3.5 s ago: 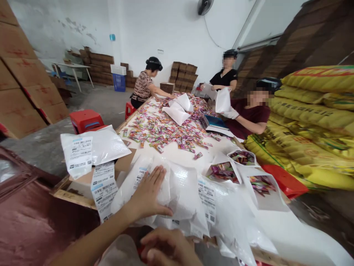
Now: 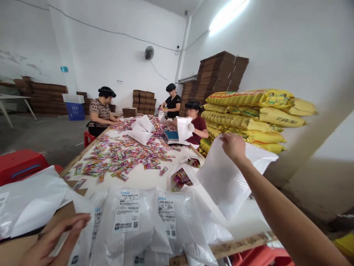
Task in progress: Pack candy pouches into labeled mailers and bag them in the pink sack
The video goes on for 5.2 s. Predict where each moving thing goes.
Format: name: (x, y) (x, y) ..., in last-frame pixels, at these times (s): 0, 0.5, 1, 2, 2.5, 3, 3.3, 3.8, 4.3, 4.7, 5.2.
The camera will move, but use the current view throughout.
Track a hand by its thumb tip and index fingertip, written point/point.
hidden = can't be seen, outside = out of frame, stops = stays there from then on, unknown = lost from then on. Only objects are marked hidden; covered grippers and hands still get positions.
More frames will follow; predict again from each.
white padded mailer: (230, 176) (153, 175) (158, 220) (168, 221) (172, 224) (164, 247) (151, 242) (155, 243) (157, 247) (161, 227) (164, 234)
right hand: (223, 138)/(220, 138) (176, 180)/(164, 187) outside/(153, 259) outside unknown

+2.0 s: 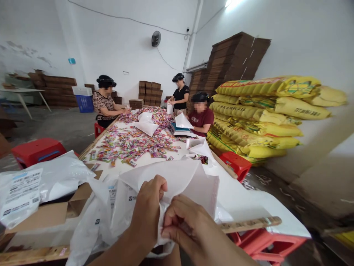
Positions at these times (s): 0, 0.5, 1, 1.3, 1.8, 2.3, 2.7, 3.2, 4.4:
white padded mailer: (174, 194) (178, 196) (170, 213) (160, 209) (163, 212) (164, 215) (167, 203) (169, 208) (147, 193)
strip of label backing paper: (97, 199) (97, 199) (97, 199) (97, 199) (97, 199) (97, 199) (97, 199) (97, 199) (42, 265)
left hand: (163, 194)/(163, 195) (154, 212)/(153, 199) (138, 222)/(138, 222) (134, 225)/(140, 217) (135, 204)/(123, 223) (147, 169)/(145, 160) (168, 179)/(161, 172) (162, 180)/(158, 166) outside

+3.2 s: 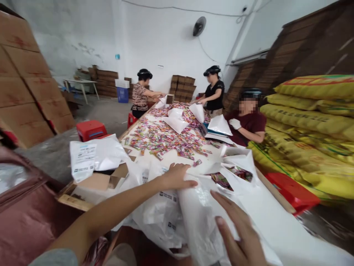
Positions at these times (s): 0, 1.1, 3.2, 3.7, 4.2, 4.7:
white padded mailer: (204, 218) (181, 194) (202, 225) (197, 223) (204, 228) (199, 209)
strip of label backing paper: (130, 185) (92, 220) (108, 186) stops
printed shipping label: hidden (99, 186) (208, 213) (199, 210) (206, 218) (203, 207)
left hand: (198, 186)/(192, 168) (76, 256)/(79, 241) unknown
right hand: (214, 219)/(210, 202) (95, 173)/(105, 167) (209, 204)/(206, 192) (187, 234)/(193, 189) (191, 237)/(215, 199) (210, 184)/(207, 177)

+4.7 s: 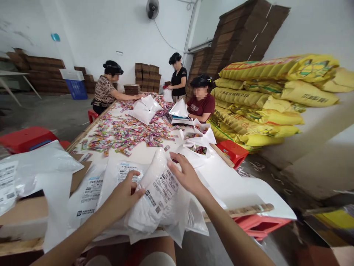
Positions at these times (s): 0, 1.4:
left hand: (145, 187)/(141, 174) (85, 193)/(75, 201)
right hand: (165, 168)/(166, 162) (150, 173)/(157, 173)

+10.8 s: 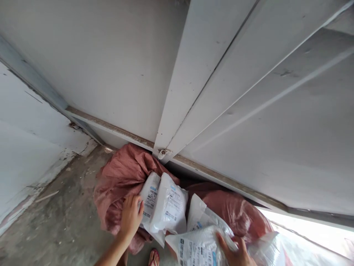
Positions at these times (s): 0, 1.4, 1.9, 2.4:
white padded mailer: (169, 208) (159, 185) (156, 195) (153, 202)
white padded mailer: hidden (167, 244) (166, 248) outside
white labeled mailer: (149, 198) hidden (147, 207) (126, 215)
white labeled mailer: hidden (212, 262) outside outside
printed shipping label: (173, 205) (162, 184) (154, 195) (148, 205)
printed shipping label: hidden (157, 233) (152, 246) outside
left hand: (139, 198)/(138, 198) (162, 199)/(160, 198) unknown

